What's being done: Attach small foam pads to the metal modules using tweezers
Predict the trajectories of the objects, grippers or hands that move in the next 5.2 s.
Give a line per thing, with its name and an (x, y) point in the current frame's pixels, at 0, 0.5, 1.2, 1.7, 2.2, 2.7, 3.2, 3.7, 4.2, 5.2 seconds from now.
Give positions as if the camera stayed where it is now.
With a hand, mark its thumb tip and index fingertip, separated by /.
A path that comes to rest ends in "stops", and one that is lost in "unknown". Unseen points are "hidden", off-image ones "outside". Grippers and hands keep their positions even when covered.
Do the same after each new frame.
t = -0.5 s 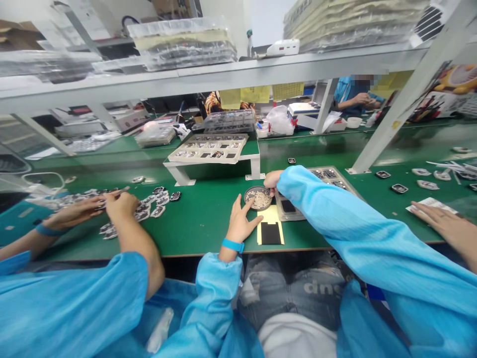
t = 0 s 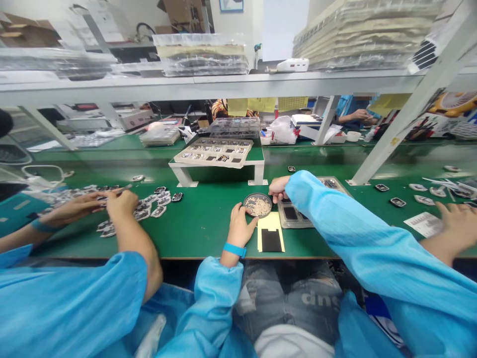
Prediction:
black tweezers: hidden hidden (312, 212) (310, 222) (305, 223) (305, 223) (306, 224) (319, 223) (313, 220) (308, 224)
square metal module casing: (291, 168) (291, 168) (291, 168) (291, 168) (291, 168) (291, 168) (291, 168) (291, 168) (289, 183) (283, 224)
left hand: (255, 218)/(251, 214) (253, 217)/(249, 215) (264, 230)/(259, 221) (268, 236)/(260, 222) (273, 199)/(272, 195) (258, 193)/(258, 193) (258, 194)/(259, 193) (259, 187)/(259, 188) (278, 172)/(280, 168) (288, 221)/(284, 217)
right hand: (265, 193)/(269, 193) (261, 191)/(266, 189) (306, 222)/(302, 219) (300, 227)/(300, 227) (296, 226)/(297, 228) (296, 227)/(295, 227) (297, 226)/(297, 228) (307, 227)/(309, 226) (302, 223)/(303, 225) (296, 231)/(296, 226)

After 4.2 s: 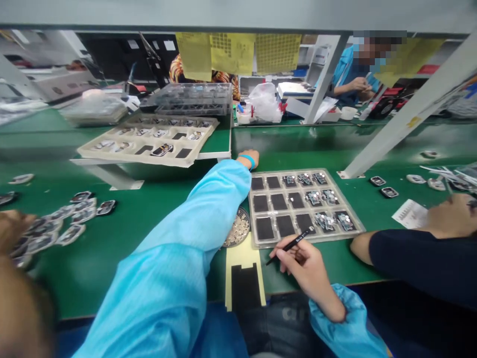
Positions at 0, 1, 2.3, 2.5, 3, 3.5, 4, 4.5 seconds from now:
black tweezers: (292, 244) (286, 248) (284, 252) (285, 254) (292, 260) (292, 261) (290, 270) (299, 265)
square metal module casing: (249, 196) (237, 254) (239, 261) (240, 261) (239, 259) (238, 259) (240, 259) (250, 259)
left hand: (253, 163)/(257, 158) (256, 249)/(252, 241) (253, 256)/(252, 247) (252, 255)/(252, 247) (252, 256)/(252, 245) (253, 255)/(251, 246) (252, 254)/(251, 246) (256, 254)/(255, 245)
right hand: (277, 250)/(278, 248) (269, 259)/(270, 250) (269, 262)/(268, 255) (270, 265)/(270, 259) (272, 265)/(272, 260) (273, 266)/(270, 261) (272, 268)/(267, 265) (274, 268)/(278, 262)

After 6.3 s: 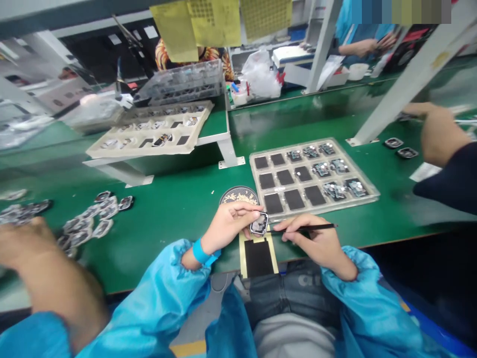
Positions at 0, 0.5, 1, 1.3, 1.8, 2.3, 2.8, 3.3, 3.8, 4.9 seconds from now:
black tweezers: (304, 229) (356, 182) (349, 185) (350, 183) (303, 210) (290, 210) (291, 207) (288, 207) (281, 204) (278, 217)
square metal module casing: (259, 224) (253, 212) (256, 221) (252, 223) (258, 213) (263, 212) (263, 211) (261, 215) (257, 213) (253, 218)
small green circuit board: (335, 190) (335, 190) (335, 190) (333, 192) (274, 218) (265, 213) (265, 211) (262, 215) (260, 213) hidden
left hand: (264, 215)/(263, 211) (262, 218)/(259, 196) (265, 216)/(262, 209) (266, 218)/(263, 211) (257, 212)/(264, 200) (262, 222)/(267, 199) (267, 223)/(267, 200) (266, 225)/(267, 203) (263, 220)/(266, 202) (260, 219)/(266, 211)
right hand: (286, 236)/(288, 234) (344, 185)/(342, 183) (340, 192)/(344, 189) (341, 191)/(347, 185) (279, 220)/(282, 220) (268, 216)/(274, 220) (271, 215)/(275, 219) (267, 217)/(274, 205) (263, 212)/(267, 209) (268, 221)/(266, 218)

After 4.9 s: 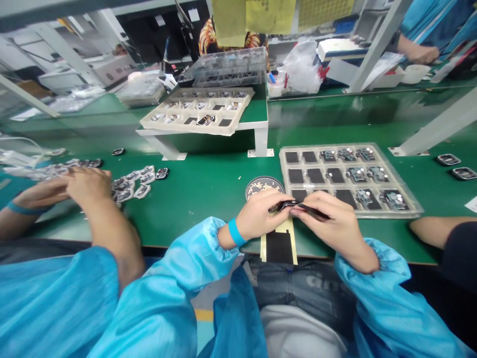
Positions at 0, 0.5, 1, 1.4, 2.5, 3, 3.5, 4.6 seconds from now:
black tweezers: (310, 210) (309, 208) (305, 202) (287, 181) (277, 184) (282, 188) (281, 196) (281, 199)
square metal module casing: (287, 205) (286, 206) (275, 188) (263, 180) (237, 168) (230, 146) (220, 148) (220, 148)
left hand: (290, 209)/(296, 202) (289, 209)/(295, 200) (278, 190)/(281, 183) (267, 180)/(271, 174) (238, 167)/(237, 163) (244, 140)/(240, 138) (251, 161)/(244, 178) (279, 177)/(269, 184)
right hand: (298, 212)/(296, 208) (296, 211)/(295, 208) (295, 204)/(297, 203) (279, 183)/(279, 184) (276, 187)/(276, 184) (273, 191)/(272, 188) (273, 200)/(275, 198) (276, 200)/(282, 202)

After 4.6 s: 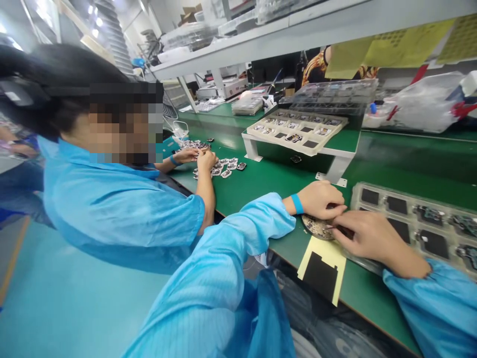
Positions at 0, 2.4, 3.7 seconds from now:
black tweezers: (341, 230) (423, 228) (462, 245)
left hand: (348, 208)/(332, 209) (315, 176)/(312, 178) (324, 183)/(323, 183)
right hand: (335, 227)/(341, 233) (397, 217)/(403, 228) outside/(421, 233)

